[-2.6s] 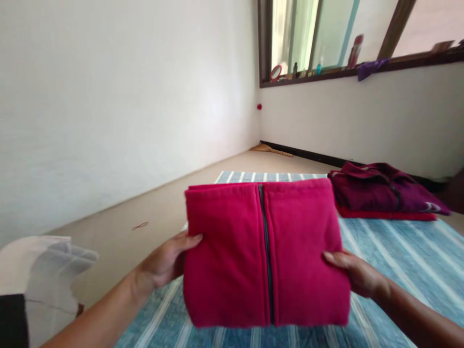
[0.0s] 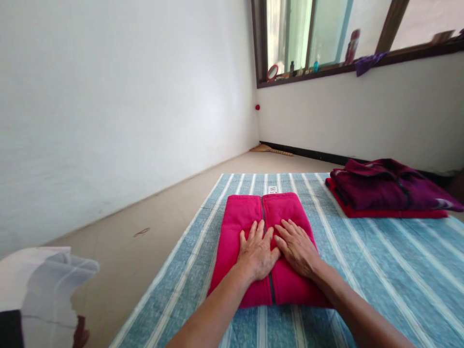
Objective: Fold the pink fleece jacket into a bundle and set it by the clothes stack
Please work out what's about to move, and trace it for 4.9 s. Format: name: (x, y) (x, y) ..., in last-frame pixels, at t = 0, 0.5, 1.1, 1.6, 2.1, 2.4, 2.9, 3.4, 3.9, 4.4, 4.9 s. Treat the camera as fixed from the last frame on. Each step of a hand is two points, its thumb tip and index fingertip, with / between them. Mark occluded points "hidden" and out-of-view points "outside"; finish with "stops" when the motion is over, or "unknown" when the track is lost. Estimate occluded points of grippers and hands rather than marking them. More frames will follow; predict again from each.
pink fleece jacket: (265, 247) (266, 245) (267, 245) (270, 247) (271, 250) (269, 245) (280, 316) (289, 343) outside outside outside
left hand: (279, 246)/(272, 228) (280, 246)/(274, 225) (283, 244)/(274, 227) (245, 213)/(241, 207) (240, 207)/(236, 207) (233, 199)/(233, 195) outside/(207, 338) outside outside outside outside
right hand: (275, 238)/(273, 227) (263, 223)/(266, 216) (266, 221)/(269, 216) (292, 207)/(296, 209) (288, 204)/(290, 206) (291, 194)/(291, 194) (374, 328)/(358, 315) outside outside outside outside

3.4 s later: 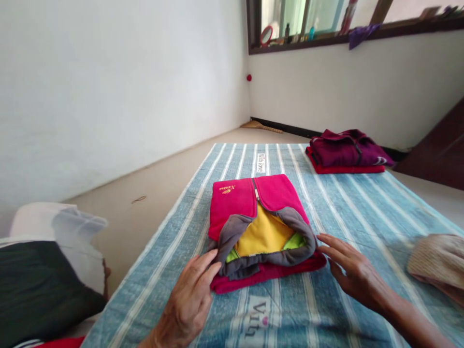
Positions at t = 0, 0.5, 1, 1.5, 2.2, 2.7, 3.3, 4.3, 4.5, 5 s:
pink fleece jacket: (261, 228) (260, 230) (260, 230) (263, 235) (263, 234) (265, 236) (264, 241) (262, 242) (262, 242) (264, 239)
left hand: (204, 286)/(222, 269) (221, 277)/(226, 262) (224, 270)/(220, 260) (218, 272)/(223, 272) (220, 283)/(230, 278) (241, 282)/(244, 260) (253, 292)/(248, 264) (212, 279)/(214, 256) (211, 279)/(214, 257) (218, 272)/(212, 246)
right hand: (334, 260)/(316, 249) (306, 263)/(295, 252) (300, 268)/(289, 264) (258, 285)/(248, 272) (262, 284)/(252, 277) (268, 286)/(255, 278) (265, 287)/(254, 277) (239, 284)/(230, 269) (240, 287)/(230, 272) (244, 288)/(230, 276)

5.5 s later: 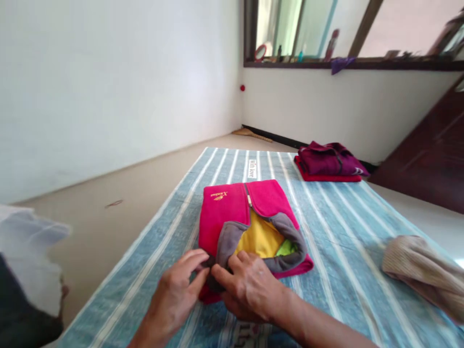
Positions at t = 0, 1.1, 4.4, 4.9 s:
left hand: (207, 266)/(213, 258) (215, 250)/(215, 244) (224, 260)/(232, 242) (226, 251)/(230, 235)
right hand: (223, 292)/(217, 277) (270, 271)/(261, 262) unknown

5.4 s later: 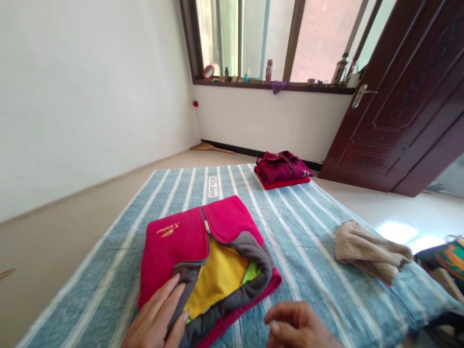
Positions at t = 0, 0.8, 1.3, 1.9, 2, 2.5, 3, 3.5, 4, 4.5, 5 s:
pink fleece jacket: (208, 263) (211, 269) (213, 270) (212, 274) (213, 274) (214, 273) (214, 271) (213, 270) (212, 273) (216, 269) (217, 271)
beige knitted cloth: (370, 251) (377, 239) (377, 247) (377, 265) stops
left hand: (181, 313)/(187, 283) (181, 314)/(187, 288) (181, 315)/(188, 288) (219, 328)/(231, 298) (221, 329)/(234, 298) (218, 321)/(229, 303) (219, 319)/(228, 301) (222, 323)/(229, 312) (230, 324)/(235, 310) (231, 326)/(235, 309) (231, 338)/(235, 308)
right hand: (265, 322)/(260, 325) (371, 253)/(368, 238) unknown

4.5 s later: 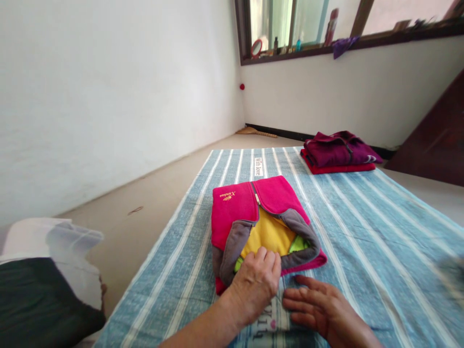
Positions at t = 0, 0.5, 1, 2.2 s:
right hand: (294, 286)/(292, 278) (295, 283)/(290, 276) (292, 286)/(288, 269) (278, 256)/(271, 263)

